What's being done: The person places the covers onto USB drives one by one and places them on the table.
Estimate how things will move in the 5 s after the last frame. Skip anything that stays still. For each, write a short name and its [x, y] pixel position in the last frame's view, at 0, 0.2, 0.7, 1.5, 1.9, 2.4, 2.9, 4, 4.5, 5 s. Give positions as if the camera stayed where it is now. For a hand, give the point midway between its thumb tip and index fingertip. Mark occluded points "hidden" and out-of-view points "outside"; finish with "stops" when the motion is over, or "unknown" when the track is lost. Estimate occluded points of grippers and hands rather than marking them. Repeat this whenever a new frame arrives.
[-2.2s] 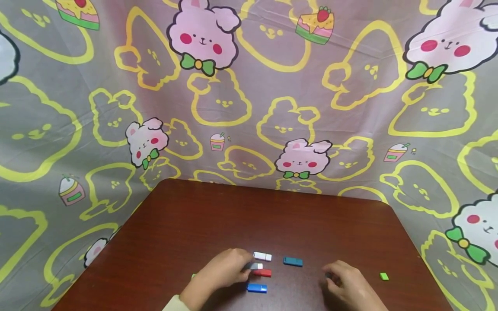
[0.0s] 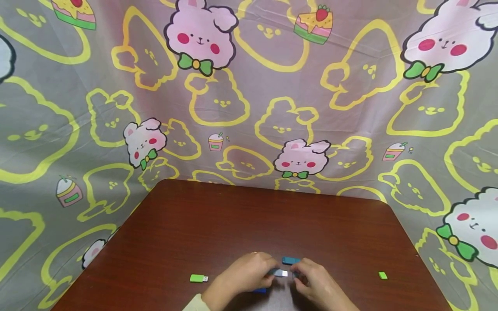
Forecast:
gray USB drive: [279, 273] [280, 274] [281, 274] [283, 272] [283, 272] [285, 272] [289, 278] stops
left hand: [275, 275] [275, 275] [276, 275] [279, 275] [280, 274] [282, 273] [258, 267] [226, 271] [217, 276] [207, 277]
right hand: [292, 278] [291, 278] [289, 279] [288, 276] [288, 273] [289, 275] [295, 281] [303, 280] [327, 276] [352, 276]

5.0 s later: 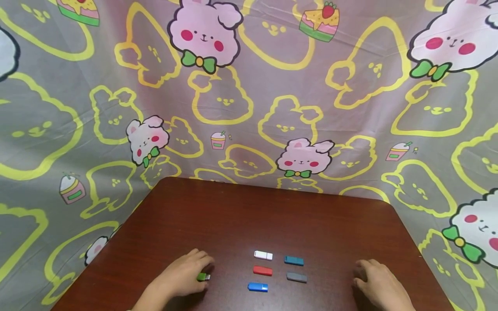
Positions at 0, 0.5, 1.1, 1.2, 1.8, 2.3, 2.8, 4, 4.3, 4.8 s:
lime green USB drive: [202, 276] [202, 276] [200, 277] [201, 277] [202, 276] [207, 273] [226, 267] [257, 267] [264, 268] [272, 270]
lime green USB cap: hidden hidden [386, 276] [386, 276] [384, 278] [376, 274] [362, 271] [326, 275] [317, 275] [303, 276]
left hand: [210, 275] [202, 279] [199, 280] [198, 281] [198, 280] [203, 277] [223, 270] [254, 272] [259, 273] [268, 274]
right hand: [355, 276] [373, 281] [382, 283] [382, 284] [383, 284] [371, 278] [357, 271] [323, 277] [314, 279] [300, 276]

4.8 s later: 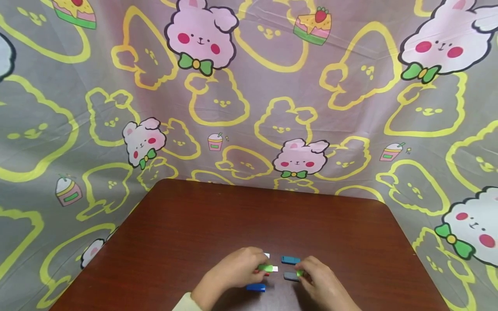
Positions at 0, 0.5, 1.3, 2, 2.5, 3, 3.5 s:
lime green USB drive: [268, 269] [274, 269] [278, 273] [279, 273] [282, 275] [284, 275] [285, 280]
lime green USB cap: [300, 274] [295, 273] [292, 274] [291, 275] [289, 276] [289, 275] [293, 282]
left hand: [265, 274] [270, 272] [276, 276] [277, 276] [281, 278] stops
right hand: [297, 275] [291, 276] [288, 279] [287, 280] [286, 278] [285, 277] [288, 283]

